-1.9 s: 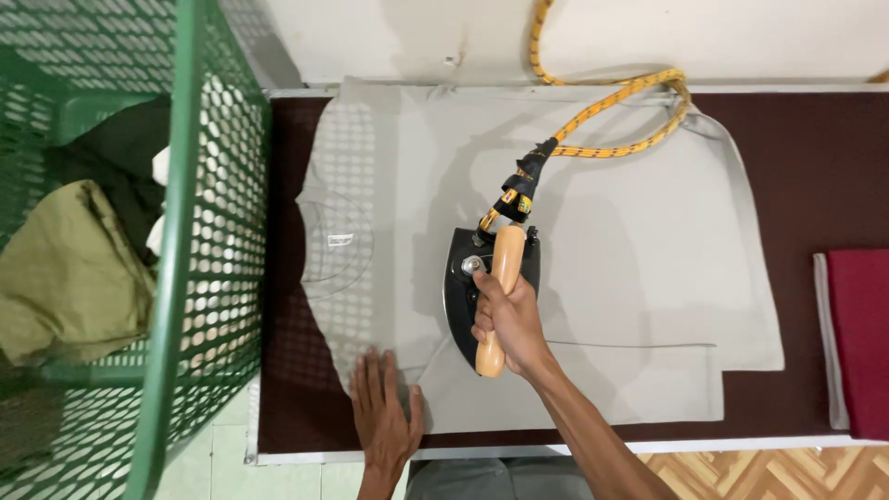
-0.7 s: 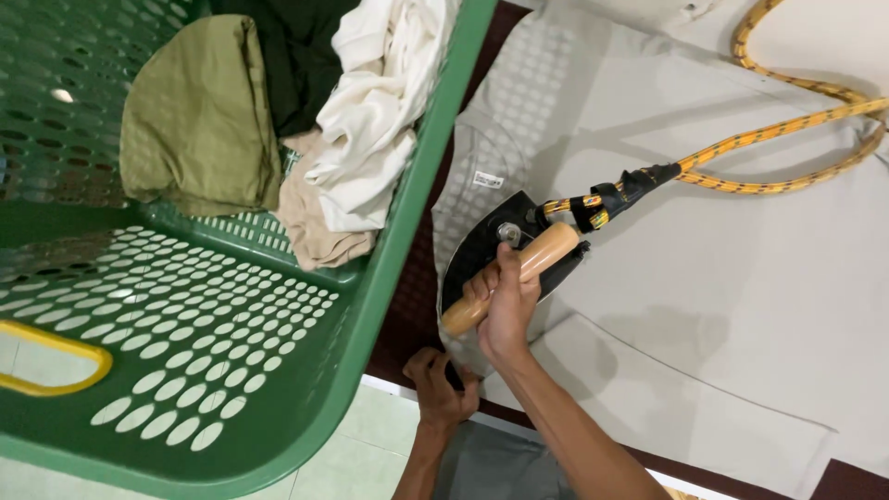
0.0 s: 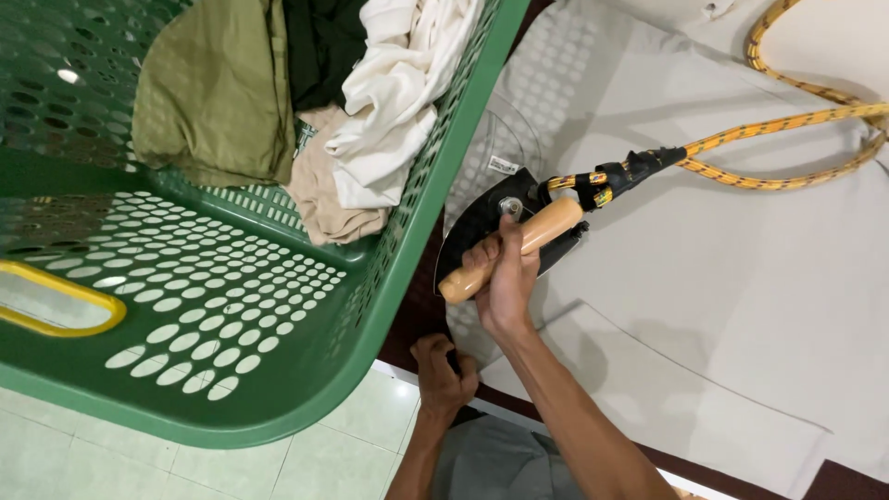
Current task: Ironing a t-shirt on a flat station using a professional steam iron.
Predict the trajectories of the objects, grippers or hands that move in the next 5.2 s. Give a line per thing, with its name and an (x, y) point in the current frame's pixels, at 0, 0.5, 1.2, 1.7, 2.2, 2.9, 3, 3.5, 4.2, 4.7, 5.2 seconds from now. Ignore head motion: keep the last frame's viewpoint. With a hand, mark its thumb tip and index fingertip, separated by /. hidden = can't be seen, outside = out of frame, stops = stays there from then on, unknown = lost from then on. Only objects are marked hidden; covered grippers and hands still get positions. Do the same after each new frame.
black steam iron with wooden handle: (510, 236) (521, 267) (553, 248) (670, 272) (773, 315) outside outside outside outside outside (871, 294)
left hand: (460, 354)/(453, 346) (436, 354)/(433, 342) (469, 359)/(457, 346) (561, 350)/(556, 331) (635, 366)/(634, 338) (742, 391)/(752, 353) (755, 395)/(767, 355) (792, 402)/(803, 357) (809, 411)/(816, 364) (761, 370)/(770, 325) (662, 322)/(659, 276)
right hand: (509, 218)/(506, 242) (519, 254)/(516, 275) (548, 226)/(544, 247) (670, 248)/(663, 270) (772, 292)/(764, 311) outside outside outside outside outside (884, 268)/(868, 289)

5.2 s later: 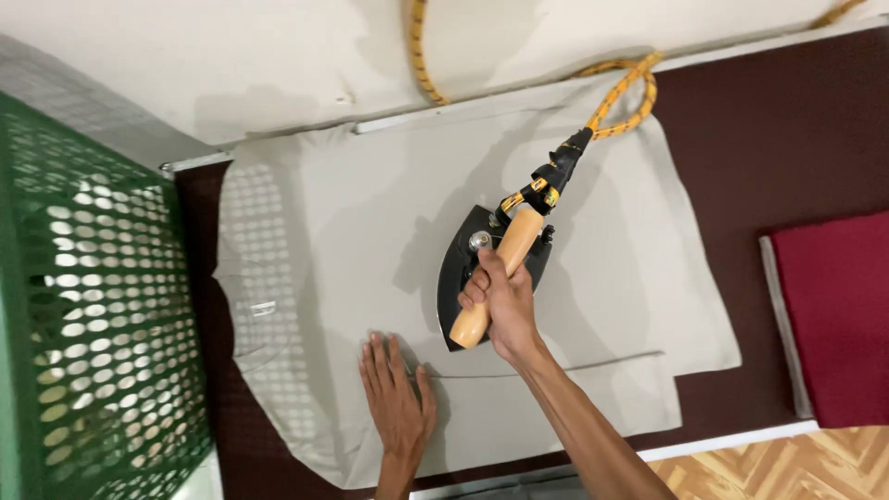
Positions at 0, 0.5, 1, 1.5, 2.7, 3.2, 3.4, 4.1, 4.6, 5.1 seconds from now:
black steam iron with wooden handle: (493, 272) (374, 247) (349, 240) (435, 226) (673, 207) (693, 195) (651, 184) (492, 144) (536, 135) (648, 139)
left hand: (418, 367)/(390, 336) (378, 372)/(347, 343) (375, 370)/(345, 342) (394, 359)/(362, 331) (528, 315)/(502, 282) (531, 310)/(505, 277) (531, 308)/(503, 275) (524, 324)/(493, 293) (518, 325)/(489, 295) (528, 324)/(502, 294)
right hand: (485, 250)/(492, 268) (370, 223)/(369, 240) (334, 228)/(337, 233) (425, 213)/(425, 220) (671, 192)/(668, 204) (687, 178)/(685, 188) (645, 163)/(642, 173) (482, 128)/(475, 131) (530, 123)/(521, 122) (653, 123)/(637, 124)

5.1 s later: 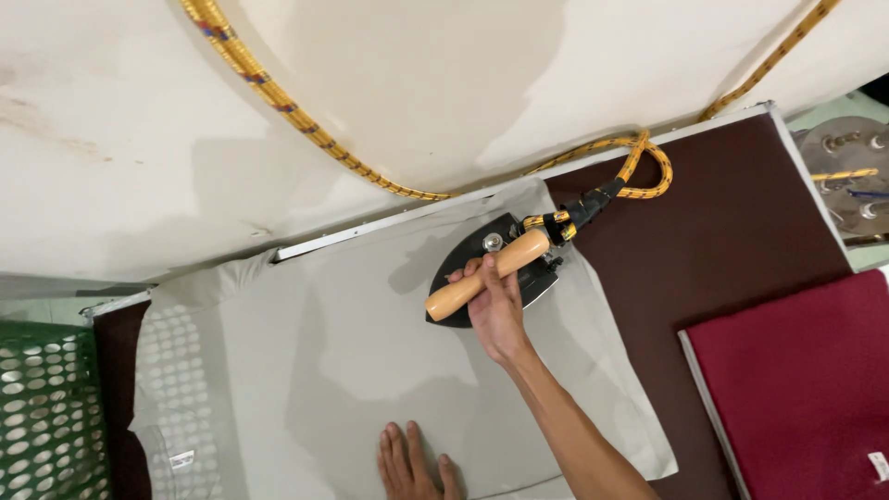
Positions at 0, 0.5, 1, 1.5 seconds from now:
black steam iron with wooden handle: (493, 274) (541, 279) (607, 333) (602, 422)
left hand: (440, 455)/(408, 427) (425, 451)/(396, 427) (425, 460)/(393, 428) (429, 471)/(397, 438)
right hand: (492, 261)/(482, 261) (535, 267)/(527, 272) (602, 326)/(600, 329) (584, 415)/(592, 426)

